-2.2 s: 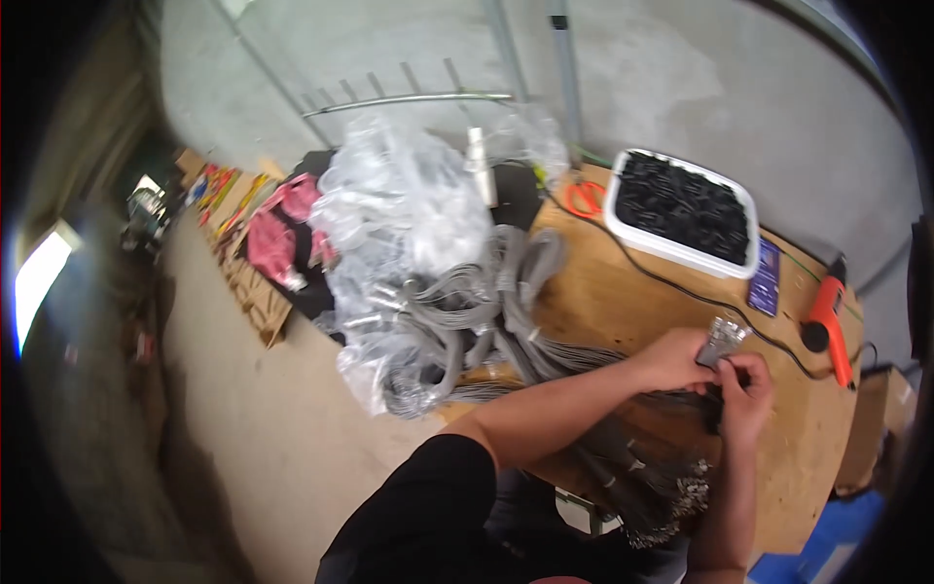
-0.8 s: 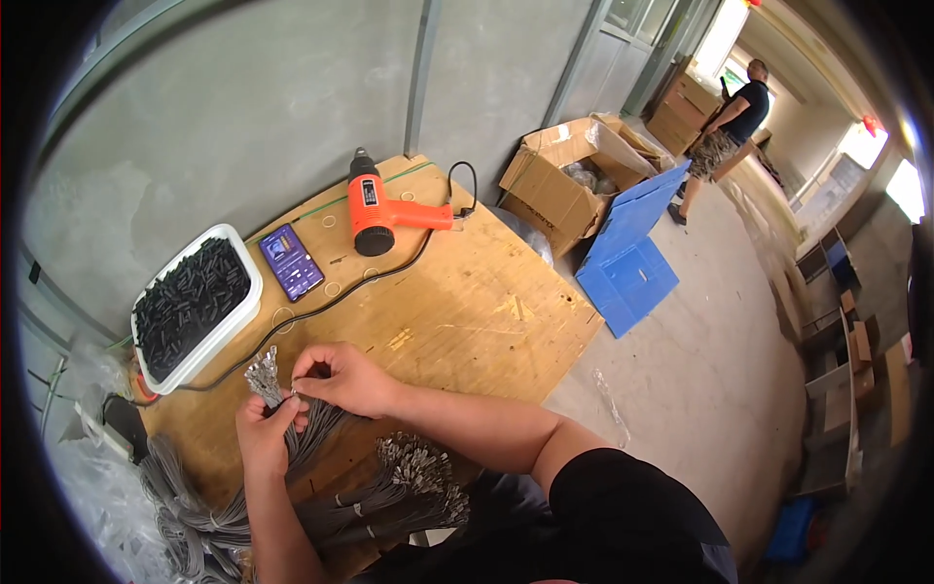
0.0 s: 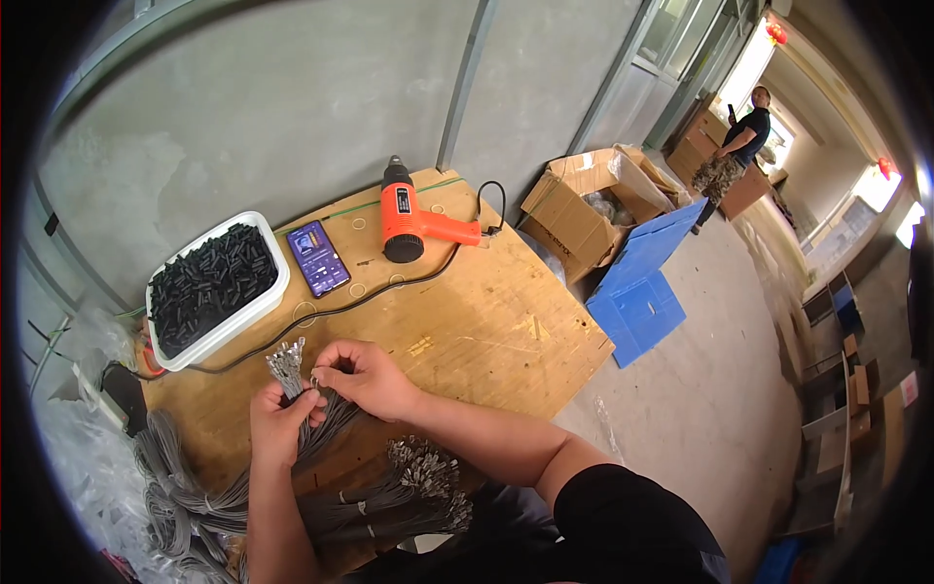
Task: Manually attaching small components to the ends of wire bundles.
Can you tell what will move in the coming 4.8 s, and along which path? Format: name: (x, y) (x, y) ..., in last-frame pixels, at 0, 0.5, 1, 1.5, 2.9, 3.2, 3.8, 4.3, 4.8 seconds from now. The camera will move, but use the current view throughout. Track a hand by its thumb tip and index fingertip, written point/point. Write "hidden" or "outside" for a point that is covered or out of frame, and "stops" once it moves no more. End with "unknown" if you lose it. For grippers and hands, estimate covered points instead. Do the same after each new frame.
right hand: (318, 373)/(320, 376) (320, 370)/(322, 373) (318, 374)/(320, 376) (325, 359)/(326, 367) (452, 255)/(446, 239) (504, 215)/(499, 195) (504, 225)/(498, 222) (451, 288)/(441, 277) (358, 331)/(352, 324)

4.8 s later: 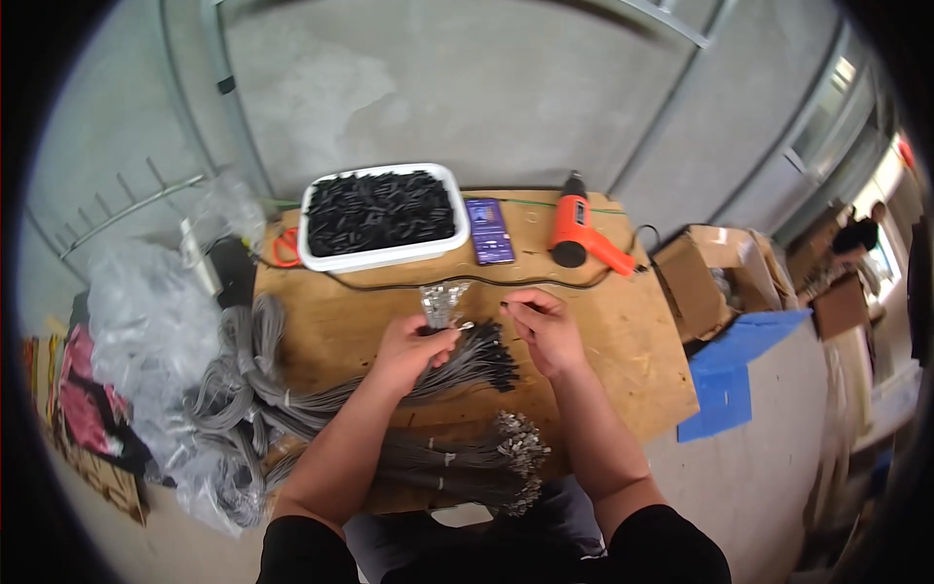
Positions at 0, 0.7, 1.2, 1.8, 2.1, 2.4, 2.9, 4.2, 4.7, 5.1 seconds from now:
grey wire bundle with metal terminals: (439, 311) (440, 314) (445, 316) (445, 318) (448, 321) (448, 321) (448, 323) (448, 325) (467, 322) (462, 317)
small black sleeve: (505, 304) (477, 328) (479, 329) (483, 329) (476, 334) (475, 337) (475, 338) hidden hidden hidden
left hand: (455, 333)/(454, 330) (456, 334)/(455, 337) (461, 339)/(457, 340) (461, 341)/(458, 343) (461, 345)/(460, 346) (461, 344)/(459, 346) (462, 347)/(460, 348) (460, 349)/(457, 346) (472, 350)/(465, 342) (471, 343)/(467, 343)
right hand: (514, 306)/(511, 299) (486, 332)/(483, 322) (488, 330)/(486, 320) (498, 320)/(492, 319) (493, 323)/(486, 328) (491, 325)/(485, 329) (490, 326)/(484, 330) (491, 325)/(488, 325) (497, 328)/(501, 333) (496, 329)/(499, 333)

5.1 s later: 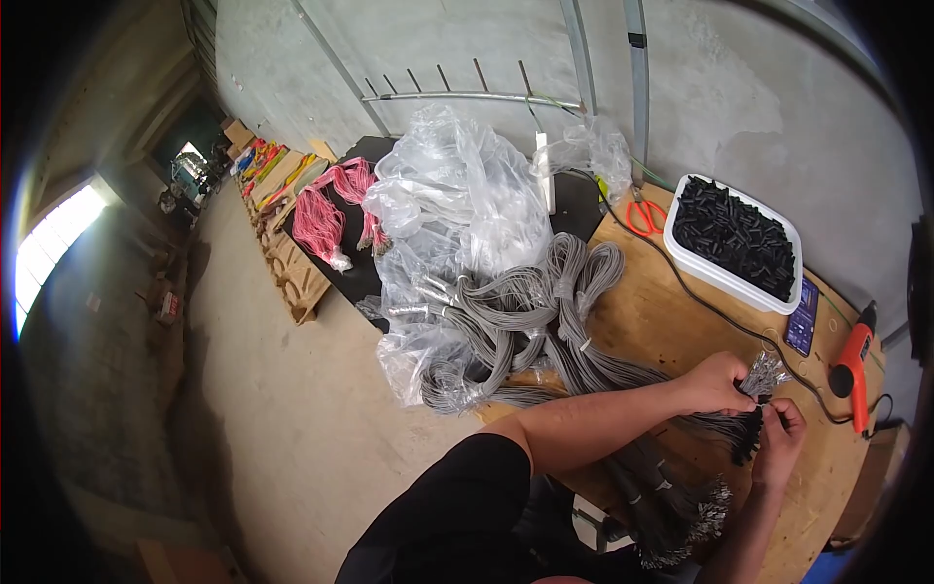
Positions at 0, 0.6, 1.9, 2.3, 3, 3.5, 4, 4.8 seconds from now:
grey wire bundle with metal terminals: (760, 380) (741, 364) (767, 371) (774, 376) (748, 368) (749, 372) stops
left hand: (751, 407)/(747, 404) (735, 392)/(733, 389) (757, 400)/(749, 401) (763, 403)/(755, 404) (747, 397)/(744, 395) (747, 402)/(742, 401) stops
right hand: (769, 408)/(768, 413) (782, 404)/(784, 388) (808, 405)/(806, 393) (804, 416)/(806, 403) (766, 407)/(771, 397) (768, 406)/(772, 396) (777, 402)/(776, 398) (773, 404)/(764, 405)

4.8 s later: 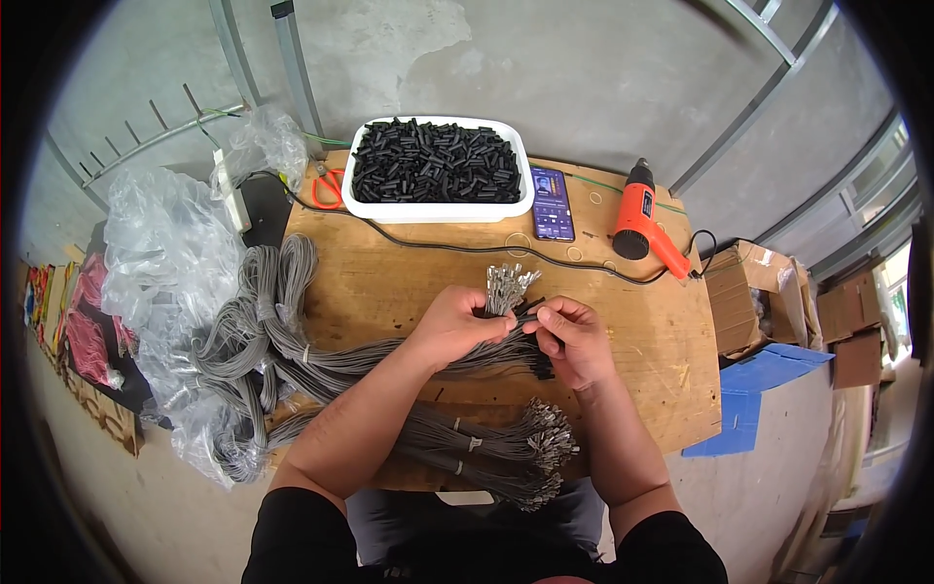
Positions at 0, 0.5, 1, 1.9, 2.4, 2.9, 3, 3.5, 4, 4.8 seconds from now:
small black sleeve: hidden hidden hidden (569, 286) (538, 305) (534, 308) (534, 309) (528, 312) stops
right hand: (546, 307)/(537, 312) (552, 304)/(544, 306) (535, 311)/(535, 308) (577, 293)/(573, 278) (552, 306)/(548, 297) (544, 313)/(542, 300) (544, 312)/(542, 300) (545, 308)/(543, 303) stops

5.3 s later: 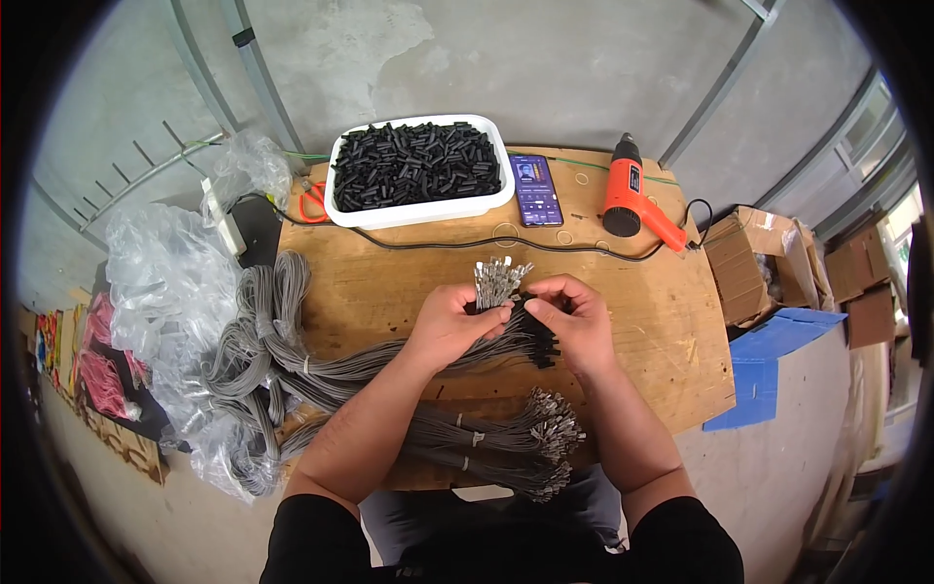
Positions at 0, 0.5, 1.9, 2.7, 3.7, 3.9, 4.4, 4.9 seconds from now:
small black sleeve: hidden hidden hidden (555, 283) (528, 294) stops
right hand: (531, 304)/(532, 292) (531, 301)/(533, 296) (537, 301)/(532, 295) (565, 282)/(547, 274) (535, 300)/(533, 286) (537, 298)/(535, 282) (536, 299)/(534, 289) (552, 288)/(542, 289)

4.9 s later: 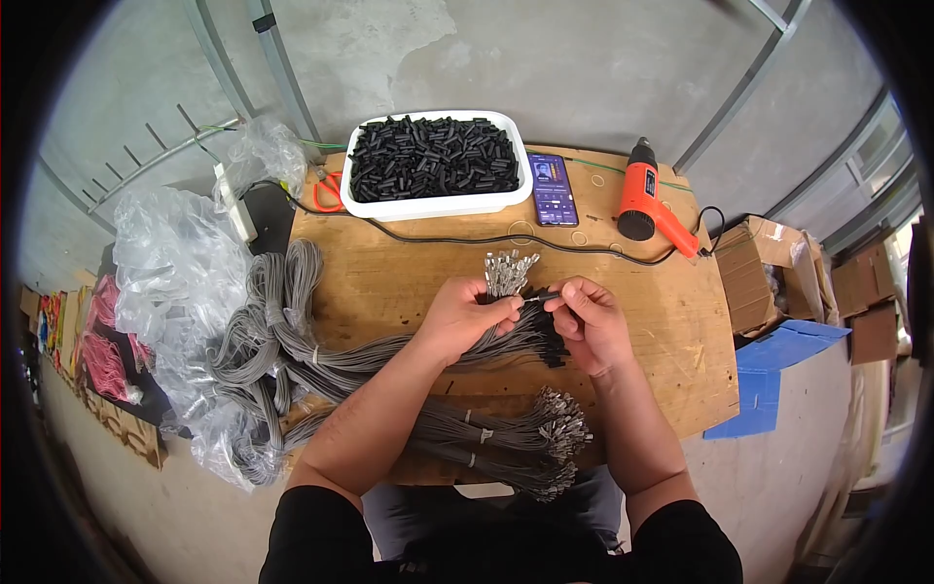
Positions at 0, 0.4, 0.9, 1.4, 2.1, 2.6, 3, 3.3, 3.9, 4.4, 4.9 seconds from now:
small black sleeve: hidden hidden hidden hidden (579, 278) (582, 269) (547, 290) (542, 294) stops
right hand: (567, 288)/(557, 289) (559, 291)/(550, 294) (577, 280)/(569, 278) (545, 302)/(542, 298) (584, 284)/(580, 271) (587, 276)/(584, 263) (556, 295)/(554, 287) stops

